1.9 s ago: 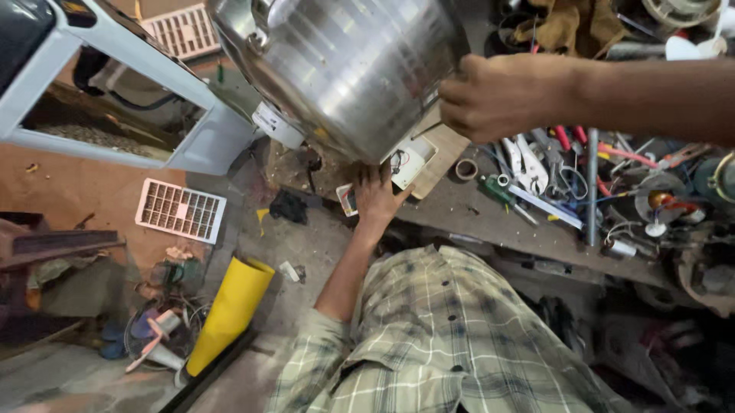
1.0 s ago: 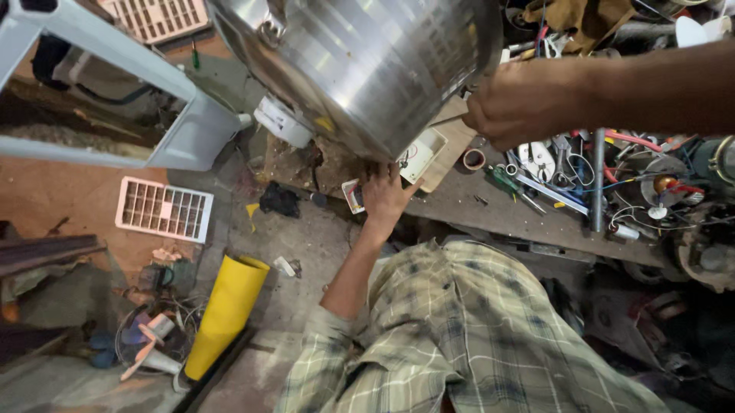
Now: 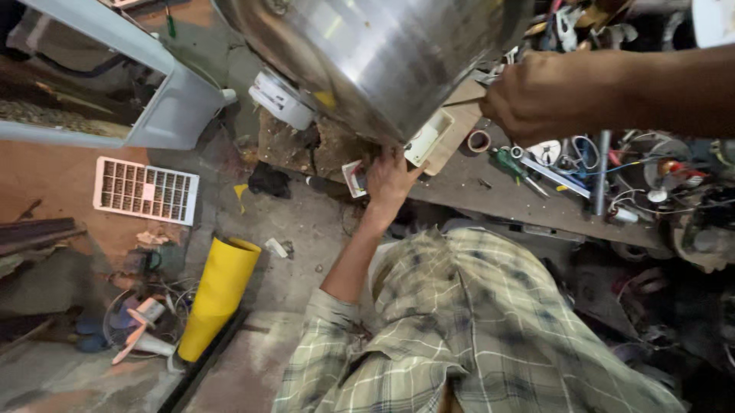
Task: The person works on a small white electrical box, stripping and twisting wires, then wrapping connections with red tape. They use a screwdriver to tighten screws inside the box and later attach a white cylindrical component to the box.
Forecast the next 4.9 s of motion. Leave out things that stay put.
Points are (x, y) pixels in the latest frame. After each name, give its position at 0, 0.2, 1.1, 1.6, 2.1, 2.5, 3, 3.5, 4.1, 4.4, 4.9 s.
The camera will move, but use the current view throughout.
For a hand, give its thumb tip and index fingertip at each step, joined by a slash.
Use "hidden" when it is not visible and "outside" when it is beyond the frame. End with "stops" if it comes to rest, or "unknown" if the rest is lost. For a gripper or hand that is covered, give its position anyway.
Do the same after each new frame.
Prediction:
long screwdriver with red-orange handle: (473, 101) (478, 98) (501, 95) (509, 89) (602, 122) (591, 139) (561, 169) stops
left hand: (429, 163)/(399, 136) (429, 166)/(398, 140) (419, 161)/(390, 135) (422, 165)/(390, 137) (406, 163)/(378, 130) (384, 167)/(354, 135) (372, 172)/(344, 140) (385, 173)/(352, 142) (387, 169)/(360, 139) (387, 171)/(360, 140) (392, 166)/(364, 136)
right hand: (525, 97)/(522, 65) (532, 102)/(498, 81) (501, 89)/(505, 71) (508, 102)/(539, 91) (601, 141)/(605, 122) (565, 168)/(576, 154) (461, 190)/(446, 181) (433, 160)/(431, 154) (394, 153)/(386, 151) stops

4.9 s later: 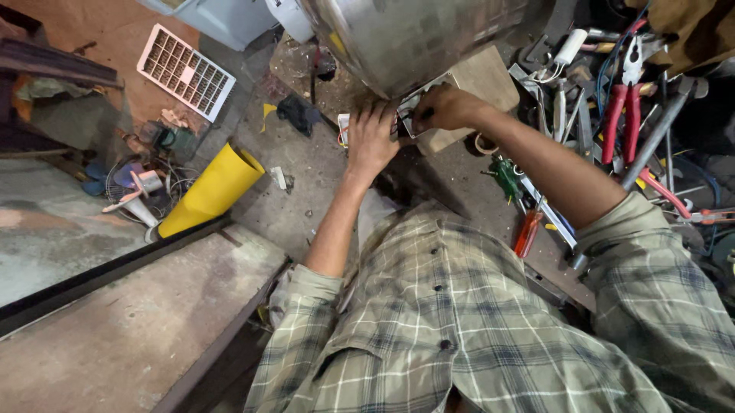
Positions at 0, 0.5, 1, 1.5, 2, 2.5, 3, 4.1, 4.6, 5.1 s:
long screwdriver with red-orange handle: (535, 209) (535, 209) (535, 209) (535, 209) (554, 196) (568, 186) (666, 212) (481, 172) (495, 198) hidden
left hand: (411, 140)/(396, 96) (414, 141)/(396, 97) (415, 137)/(397, 94) (408, 127)/(392, 89) (412, 118)/(399, 78) (421, 136)/(416, 99) (436, 136)/(436, 100) (440, 138)/(446, 120) (439, 139)/(439, 120) (431, 133)/(431, 115)
right hand: (418, 128)/(412, 120) (418, 124)/(422, 118) (407, 134)/(415, 118) (413, 119)/(423, 115) (420, 124)/(425, 117) (518, 223)/(544, 214) (672, 263)/(698, 270) (505, 142)/(530, 133) (513, 167)/(515, 113) (488, 138)/(506, 69)

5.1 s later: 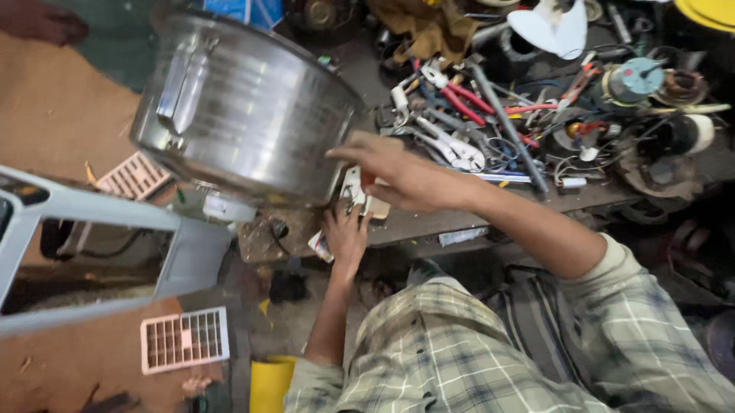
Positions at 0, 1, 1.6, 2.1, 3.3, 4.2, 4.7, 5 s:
long screwdriver with red-orange handle: (367, 186) (357, 190) (351, 191) (358, 190) (338, 192) (345, 232) (327, 195) (343, 223)
left hand: (368, 217)/(358, 207) (369, 216)/(359, 205) (370, 215)/(359, 205) (368, 218)/(356, 207) (367, 224)/(352, 207) (352, 223)/(344, 211) (362, 222)/(348, 206) (363, 219)/(346, 202)
right hand: (370, 190)/(337, 156) (339, 178)/(332, 158) (353, 192)/(344, 166) (352, 191)/(324, 169) (330, 208)/(326, 207) (350, 265)/(351, 264) (300, 211)/(310, 210) (343, 256)/(346, 254)

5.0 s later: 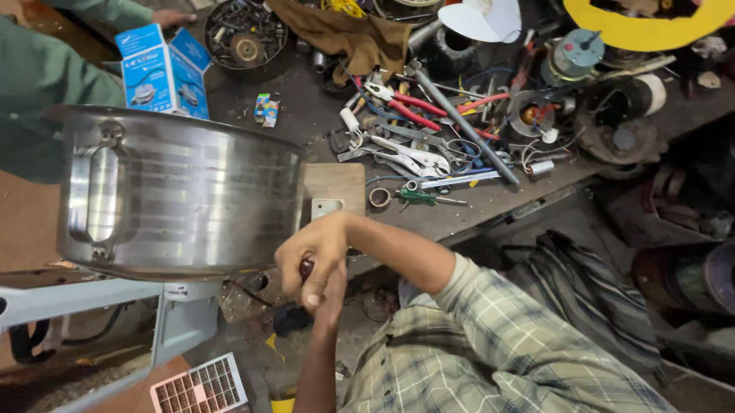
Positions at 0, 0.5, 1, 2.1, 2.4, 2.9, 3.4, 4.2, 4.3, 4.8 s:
long screwdriver with red-orange handle: (307, 268) (290, 232) (296, 255) (311, 257) (323, 248) (349, 212) (318, 187) (287, 173) (285, 180) (294, 184)
left hand: (340, 243)/(318, 229) (342, 247)/(320, 233) (323, 247)/(321, 251) (342, 249)/(332, 239) (340, 250)/(326, 235) (343, 234)/(332, 230) (344, 222)/(310, 205) (341, 226)/(307, 208) (342, 226)/(304, 207) (347, 229)/(311, 214)
right hand: (310, 308)/(316, 301) (268, 257)/(279, 257) (276, 277)/(291, 272) (292, 273)/(295, 277) (300, 243)/(306, 249) (358, 171)/(362, 173) (317, 157)/(341, 166) (274, 195)/(301, 186) (285, 205)/(303, 181) (280, 157)/(299, 166)

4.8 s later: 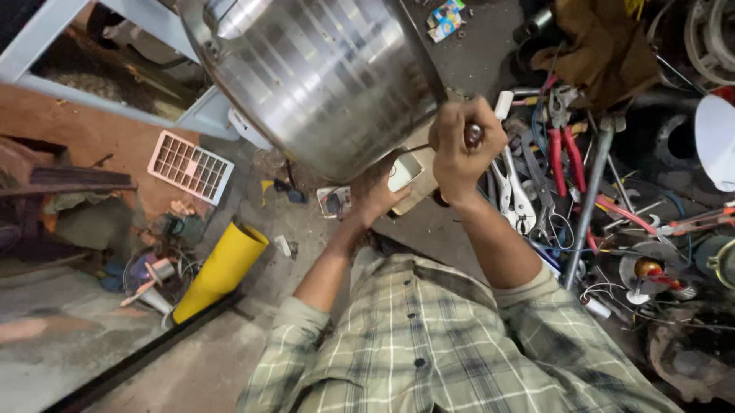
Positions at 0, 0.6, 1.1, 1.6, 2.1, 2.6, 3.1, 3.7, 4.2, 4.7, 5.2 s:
long screwdriver with red-orange handle: (434, 143) (424, 155) (567, 194) (530, 197) (525, 213) stops
white switch and socket faceplate: (334, 202) (334, 202) (334, 202) (334, 202) (361, 205) (388, 211) (433, 186) (431, 187) (427, 189) (446, 191) (446, 191)
white cylindrical component with black cap and cable: (296, 196) (296, 196) (296, 196) (296, 196) (296, 196) (296, 196) (296, 196) (299, 201) (332, 193) (367, 184) (376, 191)
left hand: (411, 187)/(398, 147) (412, 195)/(398, 162) (407, 184)/(390, 143) (317, 206)/(314, 200) (359, 212)/(344, 189) (351, 216)/(341, 199) (324, 201)/(300, 189) (319, 195)/(307, 191) (362, 170)/(357, 165) (360, 183)/(358, 175) (315, 160)/(319, 153)
right hand: (447, 104)/(448, 122) (408, 184)/(409, 169) (549, 194)/(542, 184) (462, 225)/(473, 214) (398, 235)/(396, 195) (401, 234)/(398, 194) (458, 199)/(453, 172) (453, 194)/(451, 175) (458, 194)/(451, 164) (377, 194)/(369, 170) (384, 198)/(360, 172)

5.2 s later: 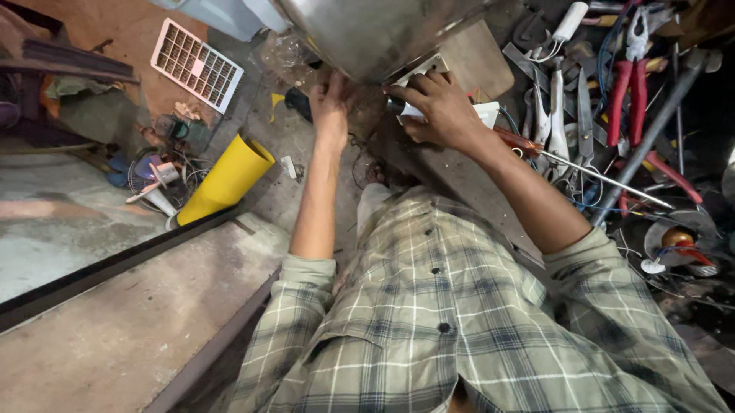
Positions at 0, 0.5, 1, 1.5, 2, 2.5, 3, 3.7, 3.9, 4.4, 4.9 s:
white switch and socket faceplate: (485, 115) (485, 115) (485, 115) (485, 115) (485, 115) (485, 115) (485, 115) (485, 115) (485, 115) (485, 115) (472, 126)
white cylindrical component with black cap and cable: (404, 108) (409, 103) (402, 101) (406, 103) (397, 93) (401, 98) (405, 94) (406, 96) (407, 92) (376, 127) (326, 79)
left hand: (337, 66)/(341, 60) (340, 67)/(326, 48) (385, 82)/(376, 82) (388, 93)/(388, 87) (383, 83)/(376, 79) (385, 81)/(378, 64) (385, 86)/(384, 78) (388, 81)/(391, 74) (382, 83)/(390, 80) (335, 82)/(336, 69) (327, 78)/(318, 63)
right hand: (408, 123)/(387, 86) (418, 112)/(398, 85) (416, 118)/(408, 89) (422, 112)/(412, 91) (400, 112)/(400, 83) (400, 100)/(406, 80) (403, 103)/(407, 78) (405, 108)/(408, 76) (410, 104)/(408, 74) (376, 136)/(374, 105) (435, 151)/(455, 122)

